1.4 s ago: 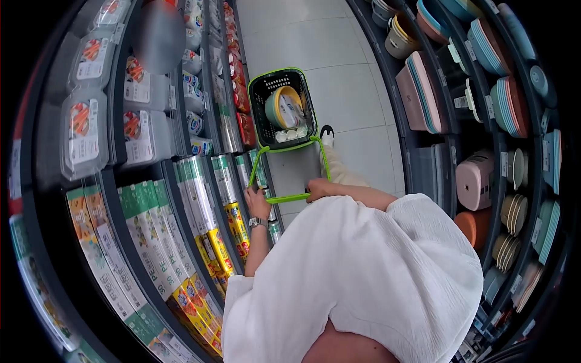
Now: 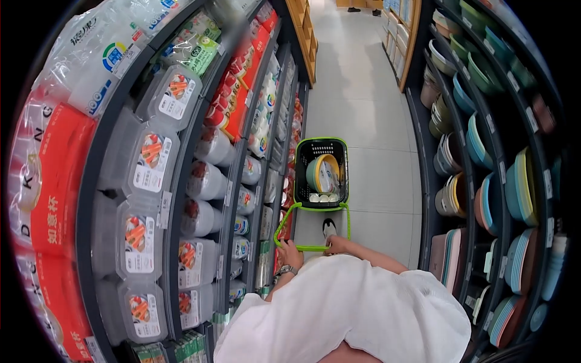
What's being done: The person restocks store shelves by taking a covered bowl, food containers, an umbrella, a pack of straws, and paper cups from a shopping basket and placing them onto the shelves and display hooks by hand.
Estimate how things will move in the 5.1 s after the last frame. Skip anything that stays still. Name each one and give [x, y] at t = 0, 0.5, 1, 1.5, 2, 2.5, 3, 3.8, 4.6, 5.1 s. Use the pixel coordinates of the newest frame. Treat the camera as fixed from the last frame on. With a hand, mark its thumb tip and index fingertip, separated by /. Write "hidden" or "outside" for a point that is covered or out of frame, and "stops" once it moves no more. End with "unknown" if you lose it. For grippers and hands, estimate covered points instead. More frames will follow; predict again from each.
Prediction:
black shopping basket with green rim and handle: [321, 174] [314, 129] [327, 100] [333, 90] [322, 76] [313, 67] [318, 61] [319, 88] stops
green pack of paper cups: [323, 197] [323, 197] [323, 197] [323, 197] [323, 197] [323, 197] [323, 197] [323, 197] [322, 119] [326, 127]
left hand: [298, 250]/[291, 243] [295, 197]/[290, 191] [302, 147]/[298, 141] [313, 125]/[307, 117] [311, 97]/[303, 90] [301, 80]/[293, 75] [303, 68]/[295, 66] [329, 98]/[329, 100] [317, 119]/[313, 122] [318, 124]/[313, 128]
right hand: [324, 254]/[328, 249] [321, 203]/[325, 198] [330, 146]/[331, 144] [343, 127]/[344, 128] [337, 100]/[338, 101] [332, 82]/[333, 82] [332, 64]/[332, 64] [329, 80]/[331, 78] [331, 115]/[333, 116] [333, 123]/[336, 126]

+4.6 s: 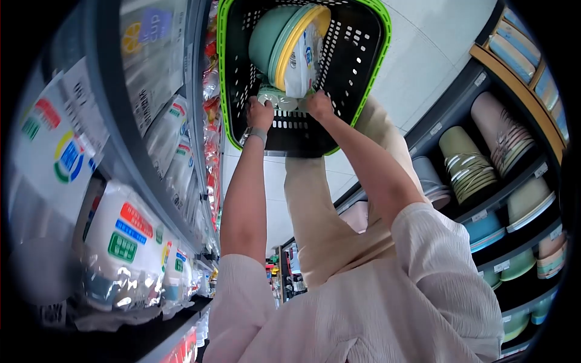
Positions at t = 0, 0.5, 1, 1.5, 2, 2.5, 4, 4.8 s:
green pack of paper cups: [283, 100] [287, 108] [296, 152] [284, 183] [280, 216] [173, 340] hidden hidden
left hand: [269, 101]/[256, 97] [269, 92]/[255, 94] [301, 246]/[267, 223] outside outside outside outside outside
right hand: [309, 95]/[314, 92] [306, 94]/[311, 98] [347, 203]/[352, 182] outside outside unknown

